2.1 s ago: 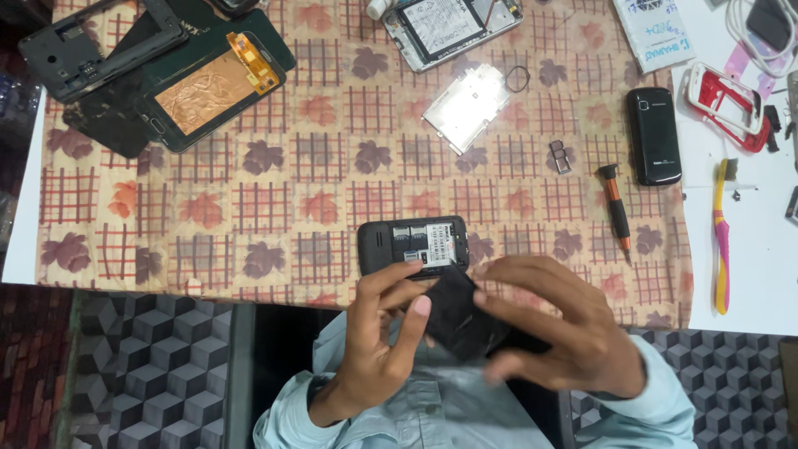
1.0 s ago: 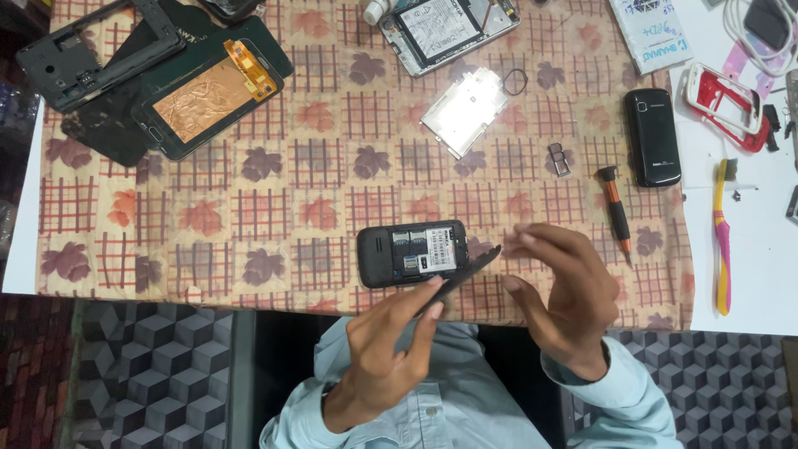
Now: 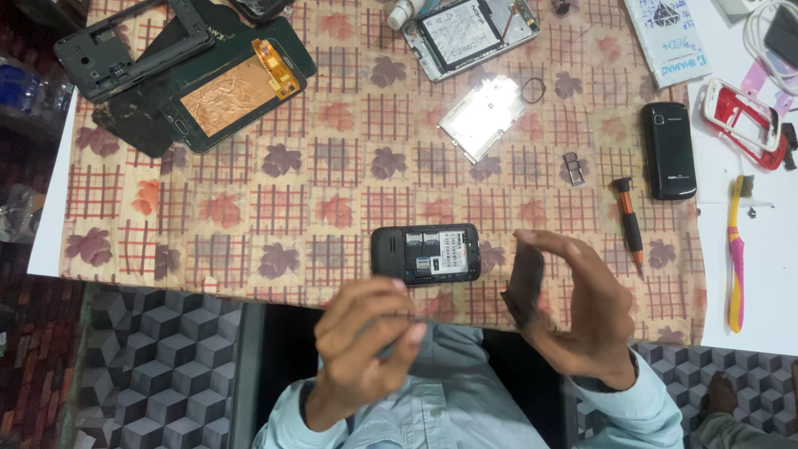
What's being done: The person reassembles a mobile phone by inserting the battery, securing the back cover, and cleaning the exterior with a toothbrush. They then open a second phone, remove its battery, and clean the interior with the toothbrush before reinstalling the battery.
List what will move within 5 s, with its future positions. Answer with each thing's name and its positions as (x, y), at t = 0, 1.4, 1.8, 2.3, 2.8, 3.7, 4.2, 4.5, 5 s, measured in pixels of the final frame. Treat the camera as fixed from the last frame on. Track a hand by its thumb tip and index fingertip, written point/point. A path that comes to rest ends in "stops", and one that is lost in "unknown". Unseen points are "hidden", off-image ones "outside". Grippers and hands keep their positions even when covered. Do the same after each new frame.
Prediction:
black phone back cover: (524, 283) (447, 253) (443, 251) (447, 249) (442, 246) (432, 246) (442, 245) stops
left hand: (427, 322)/(410, 322) (391, 298)/(388, 225) (392, 289)/(382, 224) (388, 286)/(382, 229) (388, 284)/(385, 230) (388, 282)/(385, 228) (397, 281)/(394, 229) (398, 281)/(396, 234) (396, 286)/(392, 222)
right hand: (523, 303)/(566, 243) (448, 291)/(440, 236) (439, 290)/(432, 236) (443, 288)/(432, 235) (435, 284)/(426, 235) (433, 284)/(420, 236) (454, 284)/(448, 230) (452, 284)/(444, 231) (484, 278)/(481, 231)

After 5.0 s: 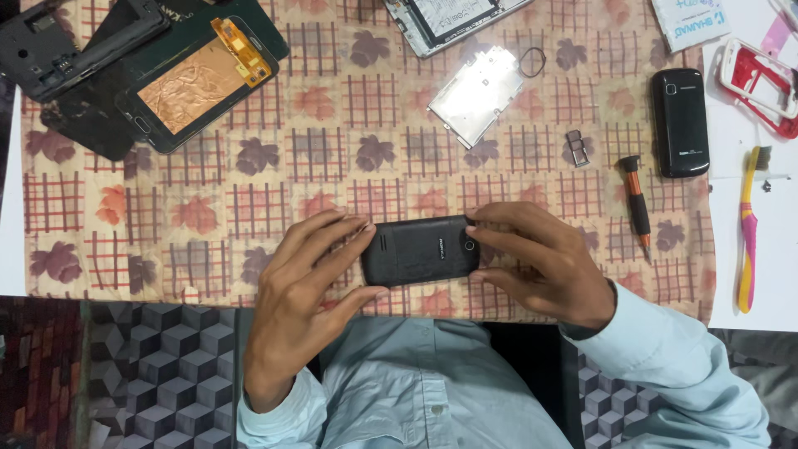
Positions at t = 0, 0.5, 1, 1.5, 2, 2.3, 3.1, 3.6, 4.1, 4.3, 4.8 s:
yellow and pink toothbrush: (748, 224) (748, 224) (759, 221) (760, 228) (688, 284) (563, 289) (499, 235) (498, 234) (502, 222) (501, 222) (501, 234)
left hand: (378, 295)/(369, 228) (386, 294)/(376, 233) (389, 289)/(377, 238) (390, 296)/(379, 236) (387, 301)/(381, 230) (392, 294)/(393, 228) (379, 253)/(382, 226) (382, 250)/(378, 230) (373, 257)/(378, 217) (375, 258)/(375, 222) (377, 270)/(380, 234)
right hand: (475, 280)/(469, 231) (520, 283)/(525, 235) (761, 239)/(778, 238) (757, 247)/(772, 236) (687, 276)/(681, 269) (540, 306)/(549, 271) (484, 242)/(472, 217) (466, 249)/(473, 235) (474, 241)/(486, 237) (475, 239)/(486, 235) (473, 257)/(476, 232)

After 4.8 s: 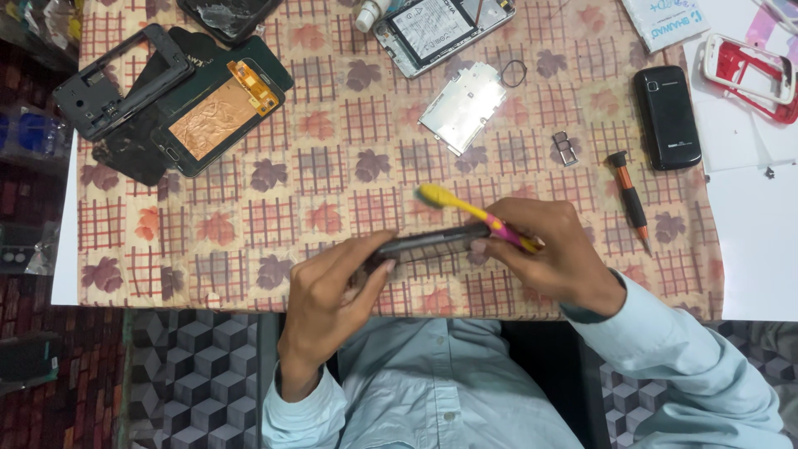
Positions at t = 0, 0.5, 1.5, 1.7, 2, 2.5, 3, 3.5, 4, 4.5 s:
black mobile phone body: (430, 241) (425, 249) stops
yellow and pink toothbrush: (503, 229) (487, 288) (455, 264) (461, 229) (473, 221) (465, 240) (468, 210) (477, 222) (495, 277) (524, 264)
left hand: (386, 264)/(386, 231) (396, 291)/(387, 262) (391, 290)/(380, 217) (394, 289)/(376, 214) (391, 285)/(378, 214) (391, 285)/(375, 206) (391, 283)/(375, 205) (391, 282)/(373, 204) (391, 286)/(388, 221) (392, 284)/(389, 222)
right hand: (476, 251)/(477, 228) (490, 271)/(474, 252) (475, 277)/(457, 250) (475, 242)/(457, 222) (491, 229)/(472, 209) (475, 236)/(460, 230) (470, 237)/(459, 223) (497, 234)/(479, 217) (522, 283)/(506, 262) (534, 268)/(529, 251)

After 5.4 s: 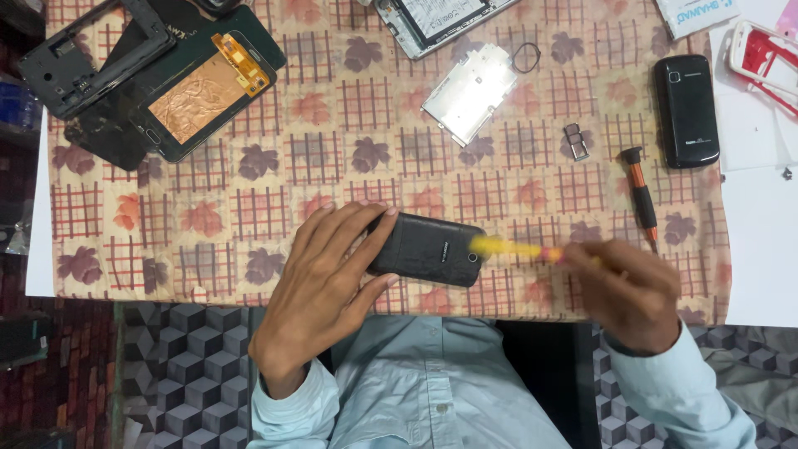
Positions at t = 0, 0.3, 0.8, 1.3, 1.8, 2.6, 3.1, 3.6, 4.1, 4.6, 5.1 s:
black mobile phone body: (424, 248) (426, 248) (427, 226) (442, 235) (442, 233) (442, 234) (440, 232) (433, 231) (409, 235) (366, 211) (350, 204)
black phone back cover: (435, 251) (437, 249) (431, 217) (440, 226) (440, 225) (441, 226) (439, 224) (432, 221) (414, 225) hidden hidden
yellow and pink toothbrush: (556, 254) (557, 249) (542, 246) (552, 244) (520, 247) (511, 257) (545, 318) (494, 256) (550, 239) (548, 235) (528, 228)
left hand: (389, 282)/(390, 213) (395, 285)/(385, 217) (432, 295)/(389, 229) (433, 271)/(428, 245) (455, 298)/(438, 204) (459, 294)/(438, 205) (460, 290)/(434, 203) (444, 297)/(456, 233) (446, 286)/(444, 247) (343, 231)/(337, 186) (378, 234)/(324, 168)
right hand: (559, 268)/(559, 250) (555, 269)/(555, 249) (558, 259)/(552, 236) (581, 279)/(556, 224) (549, 285)/(520, 229) (535, 300)/(513, 250) (571, 361)/(550, 313) (522, 276)/(506, 226) (544, 267)/(543, 223) (544, 266)/(543, 219) (541, 263)/(526, 210)

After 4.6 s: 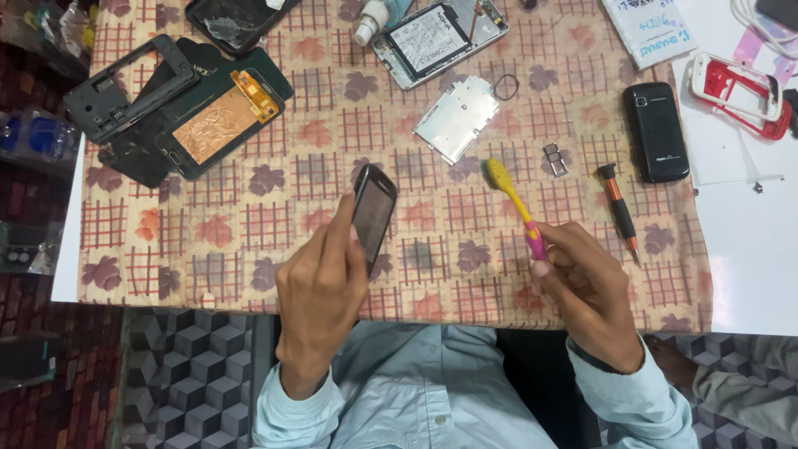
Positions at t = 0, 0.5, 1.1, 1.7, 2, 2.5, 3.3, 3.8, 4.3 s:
black mobile phone body: (370, 222) (356, 215) (352, 211) (355, 209) (353, 215) (360, 215) (359, 218) (368, 235) (342, 252)
black phone back cover: hidden hidden hidden hidden hidden hidden hidden (369, 226) (336, 245)
yellow and pink toothbrush: (536, 242) (518, 236) (478, 242) (414, 253) (429, 242) (415, 260) (475, 246) (463, 272) (409, 309)
left hand: (349, 240)/(344, 199) (381, 243)/(333, 182) (355, 221)/(341, 202) (340, 231)/(340, 205) (347, 228)/(336, 211) (342, 242)/(339, 209) (351, 226)/(341, 207) (360, 254)/(355, 231) (291, 245)/(357, 204)
right hand: (535, 272)/(531, 228) (532, 269)/(515, 219) (499, 266)/(476, 219) (458, 281)/(420, 244) (461, 265)/(423, 231) (456, 276)/(417, 247) (506, 260)/(475, 229) (467, 288)/(464, 247) (445, 323)/(411, 293)

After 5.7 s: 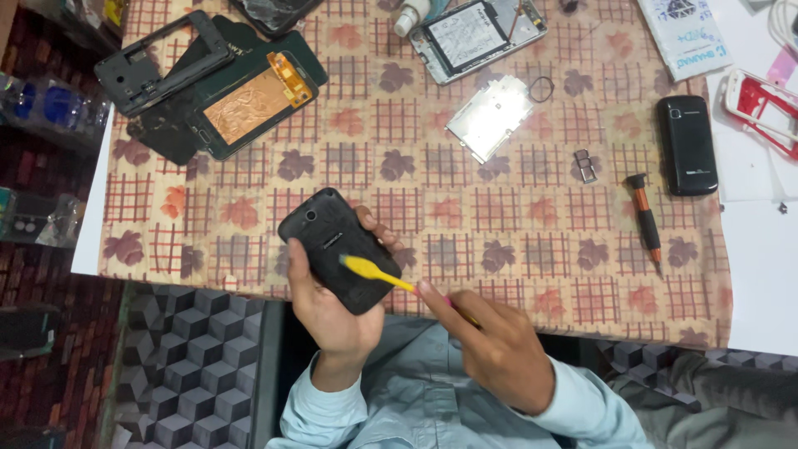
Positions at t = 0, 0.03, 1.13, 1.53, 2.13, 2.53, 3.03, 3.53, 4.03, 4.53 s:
black mobile phone body: (339, 249) (337, 250) (384, 291) (404, 301) (382, 294) (412, 299) (399, 303) (393, 296) (375, 271) (366, 271)
black phone back cover: (334, 242) (332, 243) (386, 291) (404, 302) (384, 296) (414, 301) (401, 306) (393, 296) (373, 266) (365, 266)
yellow and pink toothbrush: (426, 293) (431, 298) (488, 262) (482, 267) (506, 299) (487, 288) (538, 291) (524, 310) (450, 327) (569, 258)
left hand: (289, 244)/(354, 212) (281, 245)/(348, 211) (347, 295)/(401, 257) (365, 302)/(421, 273) (337, 290)/(403, 256) (382, 302)/(429, 267) (353, 301)/(415, 274) (345, 295)/(411, 266) (314, 270)/(387, 231) (375, 262)/(381, 240)
right hand: (467, 324)/(428, 282) (472, 330)/(432, 288) (516, 278)/(485, 246) (523, 276)/(481, 253) (538, 315)/(507, 284) (515, 302)/(490, 271) (538, 300)/(542, 275) (522, 307)/(518, 290) (463, 333)/(440, 316) (565, 268)/(575, 240)

